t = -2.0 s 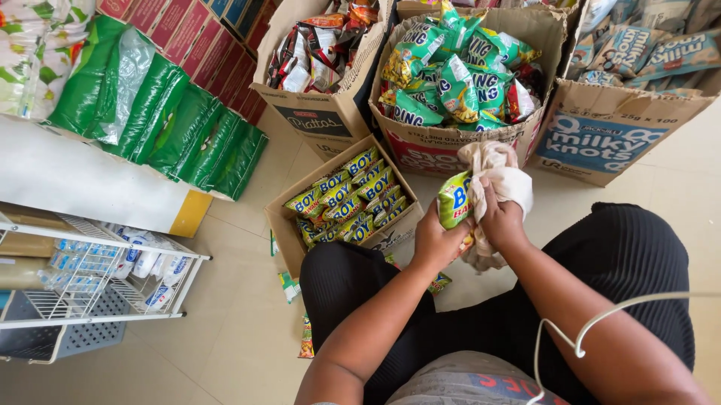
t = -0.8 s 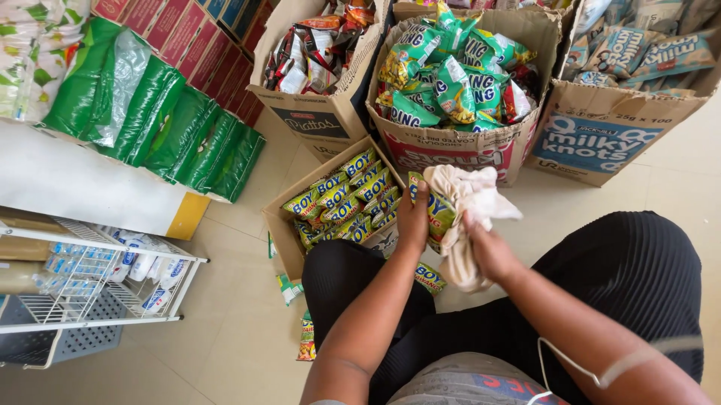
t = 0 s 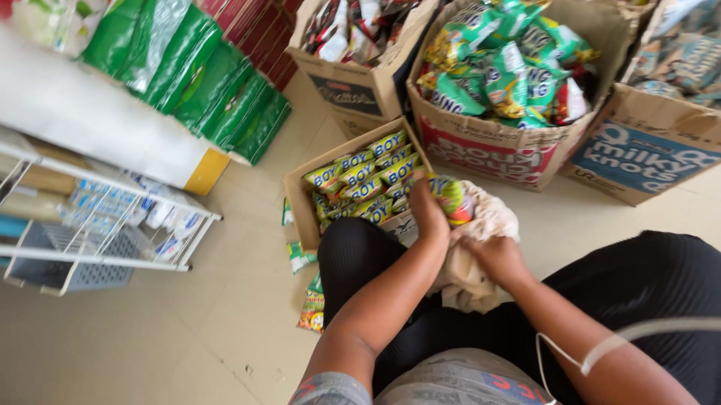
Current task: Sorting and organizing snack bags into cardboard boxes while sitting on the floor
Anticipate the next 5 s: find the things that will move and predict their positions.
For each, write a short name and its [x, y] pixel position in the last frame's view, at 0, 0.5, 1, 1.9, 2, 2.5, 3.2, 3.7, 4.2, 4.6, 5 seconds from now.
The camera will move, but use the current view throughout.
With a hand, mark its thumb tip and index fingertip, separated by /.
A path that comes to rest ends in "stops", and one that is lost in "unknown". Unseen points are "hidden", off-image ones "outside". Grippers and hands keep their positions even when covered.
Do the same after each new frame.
beige wiping cloth: [478, 242] [477, 238] [480, 244] [476, 247] [478, 247] [479, 249] [484, 239] [488, 239] [489, 242] [489, 237] [502, 221]
yellow-green Boy Bawang snack bag: [449, 199] [434, 224] [303, 201] [318, 204] [316, 203] [319, 204] [314, 197] stops
yellow-green Boy Bawang snack bag: hidden hidden hidden hidden hidden hidden [375, 251] [375, 251] [375, 252] [401, 276] [469, 196]
left hand: [429, 180]/[437, 181] [430, 232]/[437, 207] [296, 201]/[299, 192] [308, 210]/[306, 197] [309, 208]/[304, 197] [305, 207]/[311, 195] [380, 164]/[378, 153] [415, 275]/[412, 270] [408, 283]/[404, 275] [421, 262]/[414, 259] [448, 221]/[461, 228]
right hand: [457, 244]/[480, 259] [460, 243]/[472, 216] [474, 234]/[488, 235] [471, 232]/[484, 228] [471, 234]/[485, 229] [470, 233]/[485, 229] [477, 225]/[489, 218] [479, 231]/[490, 233] [479, 235]/[490, 237] [482, 227]/[488, 226] [512, 184]/[505, 191]

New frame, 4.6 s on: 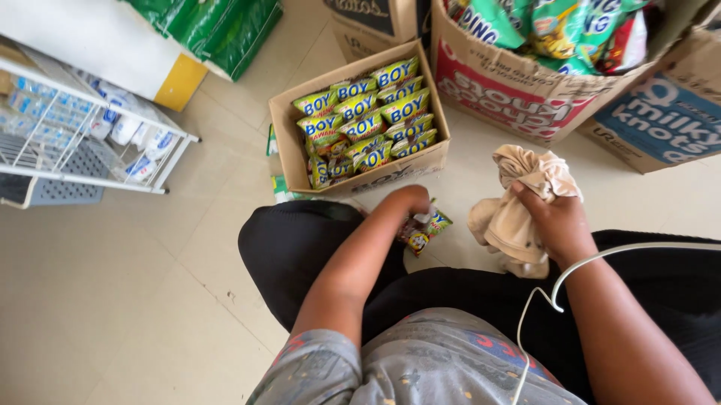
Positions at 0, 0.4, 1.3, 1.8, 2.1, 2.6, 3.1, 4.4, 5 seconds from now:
beige wiping cloth: [523, 202] [545, 186] [568, 165] [565, 169] [543, 179] [534, 172] [534, 180] [575, 169] [548, 200]
yellow-green Boy Bawang snack bag: [415, 233] [604, 174] [513, 176] [521, 163] [523, 174] [495, 167] [519, 200] [482, 144] [539, 216]
left hand: [430, 215]/[421, 211] [492, 184]/[507, 194] [506, 162]/[484, 127] [494, 176]/[497, 124] [490, 185]/[510, 134] [505, 155]/[494, 126] [514, 172]/[514, 143] [490, 142]/[466, 126] [537, 225]/[534, 188]
right hand: [518, 190]/[523, 189] [573, 144]/[554, 151] [575, 162]/[581, 153] [543, 166]/[562, 158] [522, 168]/[532, 159] [562, 166]/[552, 162] [531, 145]/[535, 164] [537, 179]/[575, 150] [571, 170]/[564, 168]

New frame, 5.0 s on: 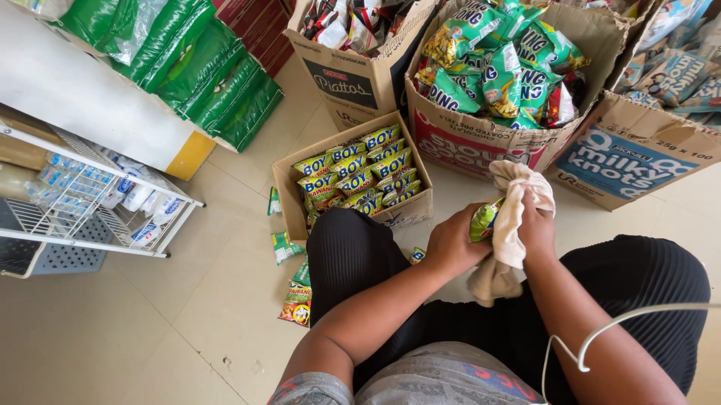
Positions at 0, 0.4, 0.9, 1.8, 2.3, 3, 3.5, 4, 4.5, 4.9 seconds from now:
beige wiping cloth: [513, 225] [486, 227] [495, 224] [505, 230] [499, 229] [496, 221] [500, 215] [510, 220] [507, 218] [555, 183]
yellow-green Boy Bawang snack bag: [486, 220] [464, 190] [455, 202] [311, 207] [316, 203] [322, 198] stops
yellow-green Boy Bawang snack bag: [418, 255] [418, 255] [418, 255] [418, 255] [418, 255] [418, 255] [418, 255] [418, 259] [443, 256] [470, 172]
left hand: [499, 241]/[493, 211] [475, 204]/[455, 191] [452, 211]/[441, 166] [296, 208]/[289, 199] [304, 209]/[305, 197] [308, 185]/[295, 175] [418, 183]/[418, 195] [417, 267]/[402, 259] [447, 273]/[437, 259] [465, 187]/[464, 169]
right hand: [526, 197]/[521, 197] [488, 217]/[492, 210] [484, 233]/[494, 200] [499, 226]/[516, 210] [493, 228]/[511, 211] [491, 218]/[506, 206] [490, 221]/[503, 209] [497, 228]/[520, 211] [495, 227]/[517, 211] [563, 194]/[572, 175]

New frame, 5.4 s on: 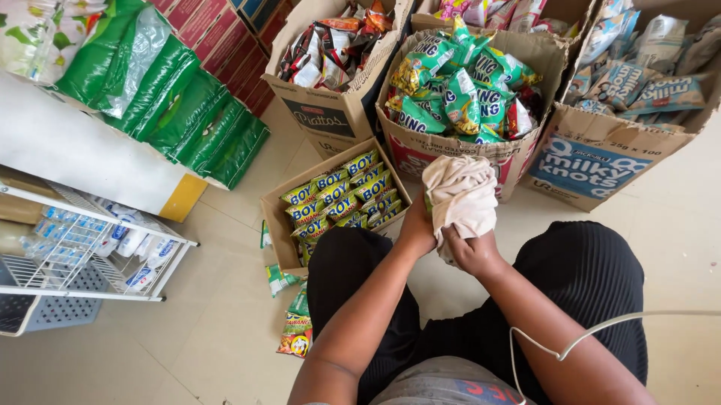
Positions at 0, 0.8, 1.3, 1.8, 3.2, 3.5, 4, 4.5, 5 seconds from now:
beige wiping cloth: [462, 197] [478, 210] [478, 229] [481, 217] [449, 262] [463, 247] [470, 242] [465, 253] [463, 256]
yellow-green Boy Bawang snack bag: [429, 202] [428, 175] [438, 192] [421, 194] [418, 200] [433, 196] [327, 187] [310, 247] [329, 248]
left hand: [457, 213]/[439, 183] [439, 169]/[433, 165] [416, 190]/[426, 186] [395, 177]/[413, 180] [390, 180]/[403, 196] [411, 173]/[412, 181] [313, 199]/[302, 188] [296, 249]/[291, 243] [315, 249]/[315, 244]
right hand: [442, 226]/[443, 211] [455, 226]/[459, 214] [483, 202]/[487, 204] [464, 223]/[477, 206] [443, 249]/[443, 256] [459, 223]/[469, 217] [471, 226]/[481, 221] [466, 235]/[476, 234] [463, 237]/[473, 234]

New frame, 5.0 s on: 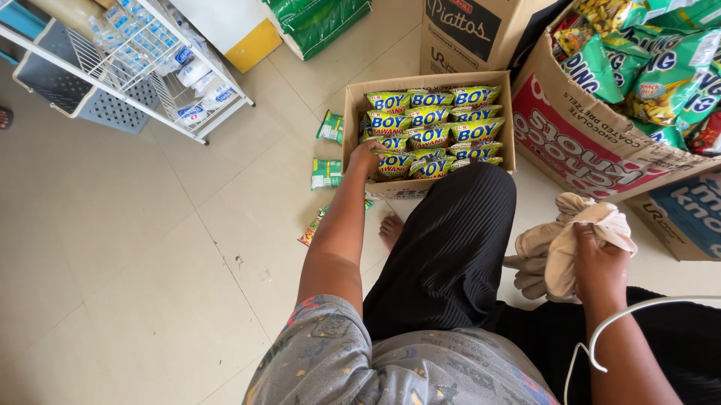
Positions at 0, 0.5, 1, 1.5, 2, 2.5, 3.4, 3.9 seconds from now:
beige wiping cloth: [567, 242] [551, 244] [535, 233] [539, 233] [532, 226] [537, 228] [566, 221] [637, 175]
yellow-green Boy Bawang snack bag: [311, 232] [311, 232] [311, 232] [322, 225] [341, 236] [365, 260] [374, 142] [560, 134]
left hand: [382, 158]/[383, 153] [312, 168]/[312, 163] [323, 237]/[305, 239] [330, 246]/[319, 226] [351, 255]/[341, 240] [366, 260]/[343, 250] [369, 155]/[367, 134] [565, 163]/[549, 146]
right hand: [584, 224]/[591, 224] [566, 224]/[575, 226] [550, 215]/[557, 217] [555, 215]/[567, 221] [545, 208]/[554, 213] [548, 209]/[555, 216] [590, 209]/[585, 210] [561, 200]/[552, 202]

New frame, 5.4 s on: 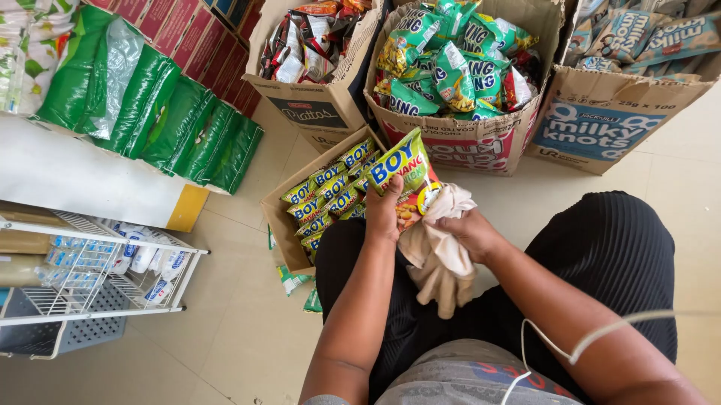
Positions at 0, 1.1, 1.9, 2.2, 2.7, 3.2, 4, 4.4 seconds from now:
beige wiping cloth: [442, 245] [478, 232] [503, 184] [475, 235] [478, 236] [478, 211] [469, 225] [467, 225]
yellow-green Boy Bawang snack bag: [406, 178] [422, 195] [449, 194] [448, 206] [441, 217] [365, 197] [313, 250] [323, 250]
left hand: [402, 177]/[394, 172] [424, 181]/[415, 171] [467, 202]/[446, 190] [448, 188]/[432, 173] [437, 190]/[428, 184] [345, 198]/[336, 182] [296, 252]/[297, 247] [325, 266]/[310, 251]
right hand: [432, 224]/[433, 206] [450, 237]/[455, 219] [468, 182]/[477, 185] [463, 213]/[460, 207] [438, 224]/[456, 209] [472, 193]/[479, 183] [467, 203]/[472, 198] [464, 206]/[469, 199]

